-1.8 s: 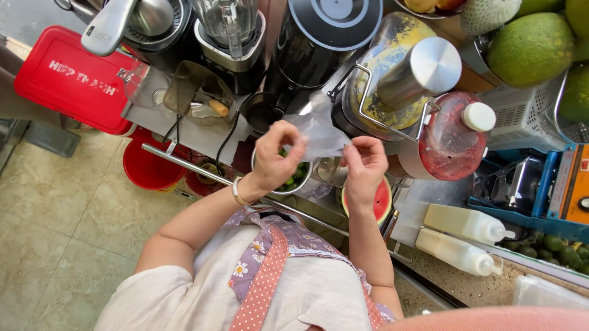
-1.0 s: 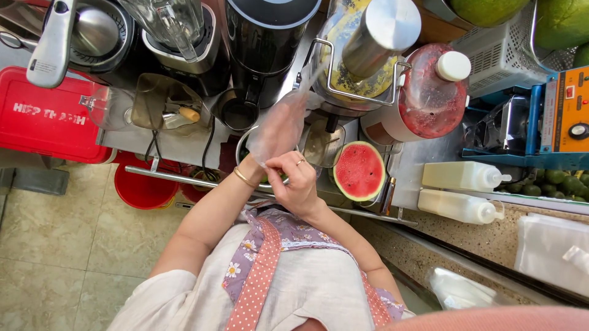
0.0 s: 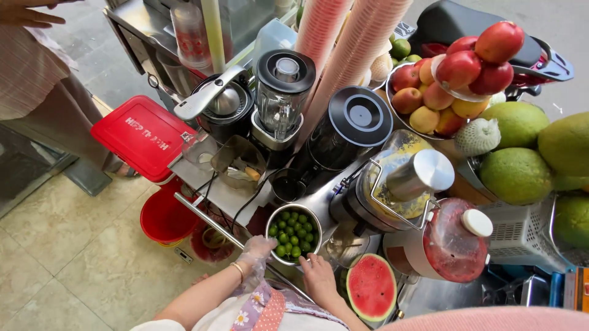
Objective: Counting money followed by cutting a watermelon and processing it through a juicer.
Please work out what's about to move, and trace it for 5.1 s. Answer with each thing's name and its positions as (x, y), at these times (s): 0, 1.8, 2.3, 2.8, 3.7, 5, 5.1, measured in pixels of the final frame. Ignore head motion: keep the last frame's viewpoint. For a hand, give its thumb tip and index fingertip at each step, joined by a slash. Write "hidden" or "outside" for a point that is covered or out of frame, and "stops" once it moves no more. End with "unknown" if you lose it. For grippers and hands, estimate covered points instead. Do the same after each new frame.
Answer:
large watermelon piece: (371, 288) (371, 288) (371, 288) (371, 288) (335, 287) (347, 310) outside
left hand: (277, 243)/(273, 249) (185, 191)/(190, 184) (203, 193)/(211, 185) (249, 207)/(262, 195) (287, 255)/(294, 246) (367, 311)/(362, 288) (341, 330)/(341, 295)

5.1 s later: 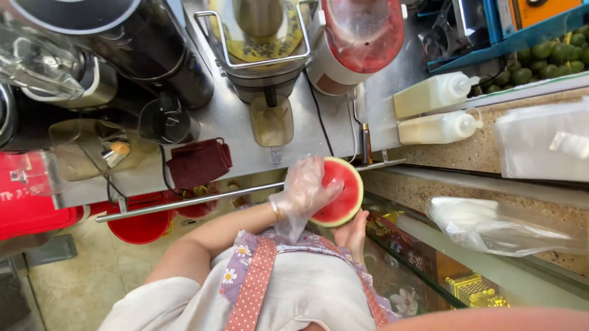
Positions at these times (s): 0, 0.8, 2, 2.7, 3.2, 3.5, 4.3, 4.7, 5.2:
large watermelon piece: (333, 192) (249, 170) (233, 148) (234, 157) (235, 158) (236, 159) (239, 163) (237, 157) (235, 152)
wooden-handled knife: (364, 131) (364, 131) (249, 154) (246, 166) (249, 168) (243, 161) (236, 164) (247, 175) (243, 183)
left hand: (338, 183)/(316, 156) (233, 203)/(221, 152) (244, 167)/(207, 152) (234, 155)/(200, 124) (236, 157)/(203, 124) (241, 164)/(207, 125) (247, 172)/(214, 132) (241, 162)/(208, 126) (233, 147)/(206, 119)
right hand: (369, 208)/(352, 189) (285, 177)/(266, 179) (264, 192)/(271, 184) (265, 208)/(274, 199) (270, 209)/(280, 203) (264, 201)/(275, 196) (251, 186)/(263, 179) (266, 203)/(278, 197) (246, 199)/(256, 195)

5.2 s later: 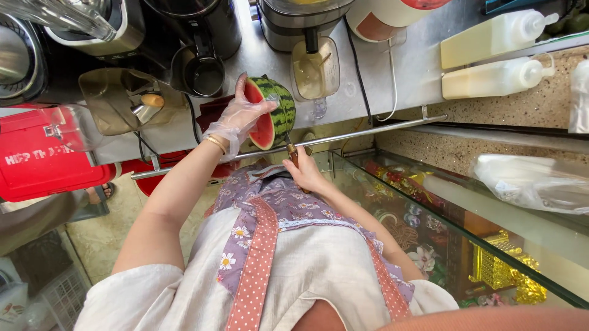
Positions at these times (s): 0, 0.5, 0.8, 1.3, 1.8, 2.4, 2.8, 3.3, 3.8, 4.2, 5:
large watermelon piece: (270, 112) (270, 108) (269, 112) (273, 108) (273, 110) (268, 101) (266, 101) (256, 116) (239, 126) (244, 121) (277, 86)
wooden-handled knife: (288, 143) (286, 134) (288, 144) (288, 142) (291, 139) (293, 141) (277, 138) (288, 143) (290, 125) (327, 103) (323, 117)
left hand: (277, 105)/(245, 74) (282, 125)/(260, 74) (279, 120)/(256, 76) (288, 123)/(265, 73) (283, 124)/(268, 87) (261, 107)/(275, 99) (258, 105)/(272, 96) (262, 127)/(267, 124) (225, 135)/(238, 129) (213, 147)/(230, 131) (242, 86)/(250, 65)
right hand: (284, 162)/(294, 157) (286, 151)/(298, 144) (291, 173)/(301, 165) (291, 160)/(300, 153) (296, 162)/(307, 154) (299, 174)/(312, 169) (273, 150)/(282, 143) (287, 163)/(288, 153) (300, 163)/(302, 160) (315, 142)/(317, 133) (325, 151)/(335, 106)

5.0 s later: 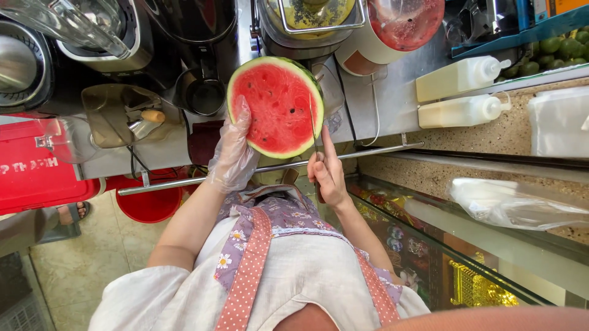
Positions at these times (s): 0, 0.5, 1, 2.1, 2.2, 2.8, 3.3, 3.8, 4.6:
large watermelon piece: (275, 107) (271, 106) (270, 104) (275, 141) (274, 141) (270, 146) (267, 152) (263, 156) (273, 132)
wooden-handled knife: (315, 136) (316, 132) (306, 112) (299, 116) (302, 119) (308, 128) (304, 120) (300, 127) (287, 119)
strip of watermelon rind: hidden hidden hidden (316, 153) (320, 157) (320, 158) (321, 162) (311, 165) (302, 146)
left hand: (244, 105)/(250, 87) (239, 107)/(248, 86) (238, 103)/(254, 88) (250, 125)/(268, 120) (249, 126)/(266, 120) (255, 119)/(273, 118) (260, 122)/(276, 121) (257, 124)/(281, 122) (252, 105)/(270, 102)
right hand: (317, 167)/(326, 126) (322, 160)/(320, 125) (316, 151)/(321, 114) (323, 152)/(318, 116) (324, 154)/(316, 113) (321, 151)/(311, 115) (319, 146)/(307, 119) (320, 144)/(299, 121) (310, 154)/(316, 111)

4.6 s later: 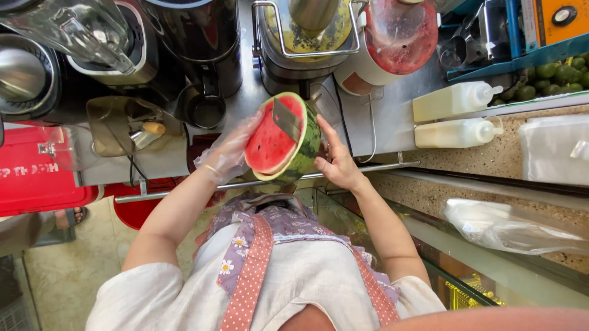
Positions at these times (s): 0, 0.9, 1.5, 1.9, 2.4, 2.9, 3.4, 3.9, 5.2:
large watermelon piece: (278, 138) (273, 145) (270, 152) (270, 146) (266, 150) (266, 150) (264, 155) (267, 153) (232, 115)
wooden-handled knife: (293, 125) (308, 129) (303, 129) (301, 125) (282, 127) (299, 134) (291, 129) (294, 120) (258, 186)
strip of watermelon rind: (306, 152) (315, 167) (310, 160) (311, 157) (295, 156) (303, 159) (302, 158) (304, 150) (267, 210)
left hand: (259, 111)/(276, 109) (265, 112)/(279, 109) (268, 111)/(283, 117) (248, 103)/(265, 95) (255, 113)/(271, 110) (258, 112)/(275, 119) (259, 116)/(271, 122) (268, 111)/(283, 117) (198, 73)/(227, 73)
right hand: (313, 160)/(321, 119) (322, 152)/(311, 123) (320, 151)/(307, 125) (311, 153)/(310, 124) (307, 162)/(303, 130) (311, 154)/(301, 125) (311, 148)/(297, 123) (313, 136)/(297, 113) (284, 217)/(278, 189)

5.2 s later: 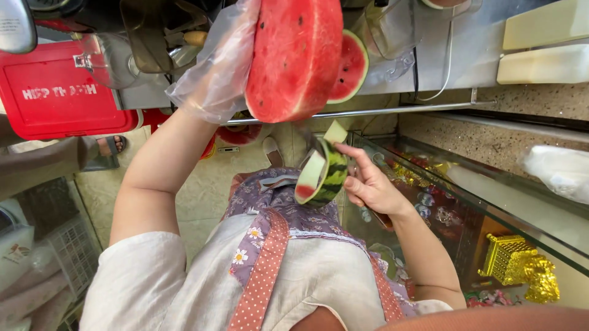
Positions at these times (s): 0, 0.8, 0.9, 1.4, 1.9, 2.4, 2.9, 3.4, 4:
large watermelon piece: (293, 55) (296, 53) (300, 47) (342, 64) (353, 65) (360, 54) (326, 68) (305, 77) (334, 69)
wooden-handled knife: (315, 143) (262, 149) (270, 147) (426, 46) (417, 36) (462, 33) (373, 90) (342, 104) (399, 59)
small watermelon end piece: (346, 66) (346, 66) (346, 66) hidden hidden hidden hidden (329, 54) (286, 57)
left hand: outside (251, 0)/outside outside (302, 33)/(329, 26) (319, 41)/(337, 34) (324, 35)/(345, 26) (290, 48)/(311, 38) (267, 42)/(287, 39) (299, 38)/(311, 34)
right hand: (344, 180)/(336, 146) (269, 165)/(276, 134) (279, 167)/(283, 138) (411, 79)/(411, 45) (435, 73)/(429, 22) (437, 82)/(457, 35) (381, 105)/(382, 84) (348, 107)/(349, 80) (393, 84)/(399, 68)

